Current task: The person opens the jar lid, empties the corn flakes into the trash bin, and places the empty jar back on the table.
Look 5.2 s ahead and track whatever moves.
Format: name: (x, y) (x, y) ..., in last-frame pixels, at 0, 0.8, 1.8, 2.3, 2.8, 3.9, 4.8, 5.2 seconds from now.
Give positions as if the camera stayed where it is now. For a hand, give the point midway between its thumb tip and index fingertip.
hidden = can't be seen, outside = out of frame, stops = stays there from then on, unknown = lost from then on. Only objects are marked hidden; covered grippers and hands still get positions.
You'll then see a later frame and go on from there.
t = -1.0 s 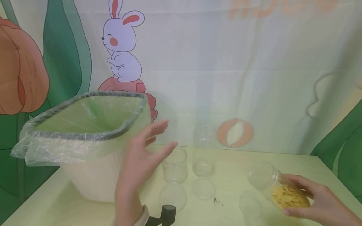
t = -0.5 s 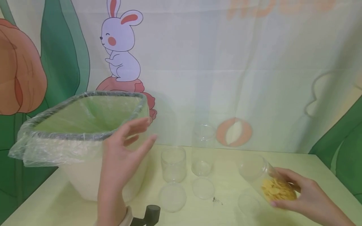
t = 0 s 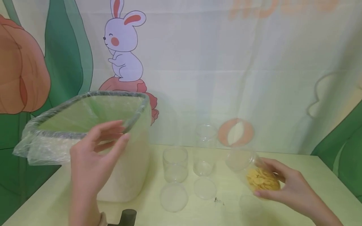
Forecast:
clear plastic jar: (253, 171) (221, 154) (186, 133) (169, 123) (155, 112) (140, 99) (133, 95) (129, 97)
yellow corn flakes: (262, 180) (231, 165) (198, 144) (181, 132) (169, 119) (153, 105) (147, 103) (139, 104)
left hand: (130, 128) (86, 132) (47, 132) (50, 131) unknown
right hand: (250, 169) (220, 157) (188, 138) (173, 128) (162, 117) (149, 103) (146, 99) (145, 99)

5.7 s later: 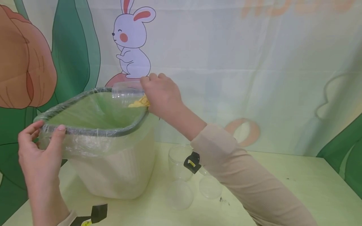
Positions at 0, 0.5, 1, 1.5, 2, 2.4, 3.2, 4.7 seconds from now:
clear plastic jar: (134, 95) (129, 100) (122, 110) (123, 108) (128, 100) (133, 93) (153, 93) (190, 114)
yellow corn flakes: (140, 102) (132, 107) (125, 122) hidden hidden hidden hidden hidden
right hand: (151, 96) (149, 94) (135, 97) (140, 94) unknown

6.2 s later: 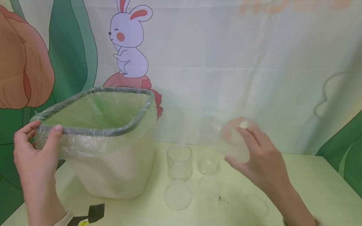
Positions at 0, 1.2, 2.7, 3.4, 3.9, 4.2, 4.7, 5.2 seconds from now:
clear plastic jar: (225, 138) (247, 156) (267, 169) (269, 173) (267, 173) (267, 174) (265, 175) (265, 176)
right hand: (228, 141) (249, 157) (261, 165) (260, 168) (259, 170) (258, 171) stops

